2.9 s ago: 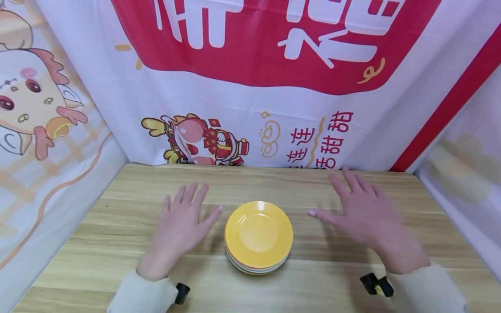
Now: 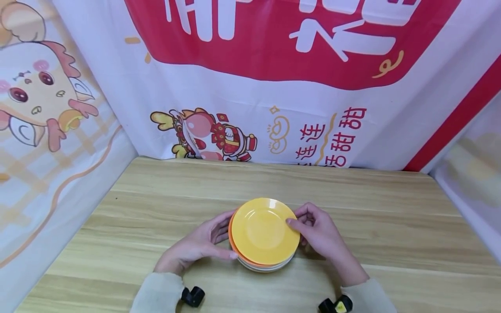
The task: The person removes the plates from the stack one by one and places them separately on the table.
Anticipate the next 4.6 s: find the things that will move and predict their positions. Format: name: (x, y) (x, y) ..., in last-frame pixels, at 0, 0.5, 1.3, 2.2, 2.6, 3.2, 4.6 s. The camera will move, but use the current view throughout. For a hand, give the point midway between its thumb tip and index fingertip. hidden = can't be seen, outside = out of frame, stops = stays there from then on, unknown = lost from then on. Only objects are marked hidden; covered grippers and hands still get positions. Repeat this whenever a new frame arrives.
yellow plate: (266, 230) (266, 230) (267, 230) (267, 230) (271, 229) (274, 228) (276, 224)
right hand: (287, 217) (287, 217) (287, 217) (288, 216) (290, 215) (291, 211) (294, 208)

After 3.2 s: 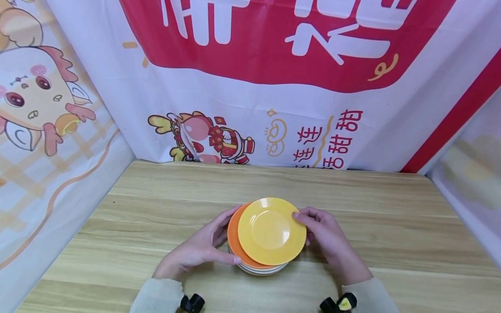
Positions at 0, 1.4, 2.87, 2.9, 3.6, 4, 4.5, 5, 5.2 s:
yellow plate: (272, 230) (274, 227) (324, 187) (326, 187) (359, 188) (371, 190) (385, 193) (397, 193) (400, 194)
right hand: (288, 213) (292, 210) (341, 192) (343, 192) (371, 199) (383, 201) (395, 203) (412, 206) (414, 208)

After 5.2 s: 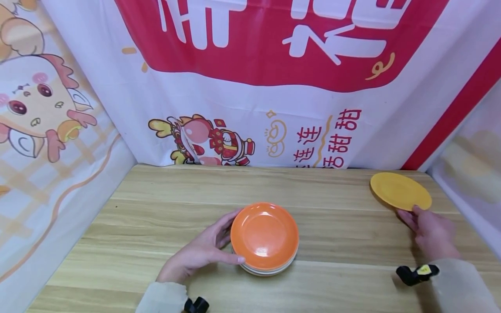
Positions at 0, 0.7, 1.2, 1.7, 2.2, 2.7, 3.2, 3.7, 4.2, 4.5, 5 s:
right hand: (415, 205) (414, 207) (413, 209) (414, 208) (376, 196) (323, 203) (290, 223) (287, 228) stops

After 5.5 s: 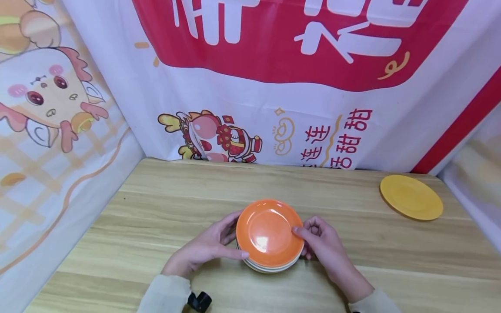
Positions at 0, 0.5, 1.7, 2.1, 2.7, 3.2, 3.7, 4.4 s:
orange plate: (270, 233) (270, 233) (271, 233) (271, 233) (274, 233) (276, 233) (282, 232) (294, 219)
right hand: (293, 228) (294, 228) (293, 227) (293, 228) (297, 231) (298, 225) (302, 221) (314, 212)

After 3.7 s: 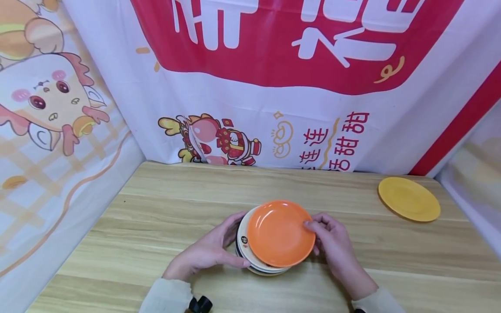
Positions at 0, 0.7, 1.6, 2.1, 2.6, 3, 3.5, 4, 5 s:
orange plate: (281, 233) (293, 220) (307, 206) (314, 202) (321, 201) (327, 199) (333, 198) (339, 196) (343, 195)
right hand: (301, 222) (313, 213) (327, 207) (333, 207) (339, 207) (344, 207) (349, 206) (355, 206) (357, 205)

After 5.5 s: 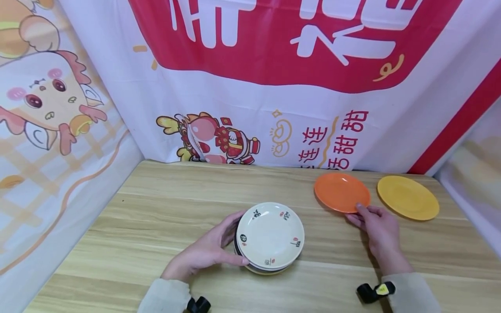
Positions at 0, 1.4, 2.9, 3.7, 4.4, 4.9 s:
right hand: (357, 204) (358, 205) (307, 212) (294, 222) (290, 227) (292, 228)

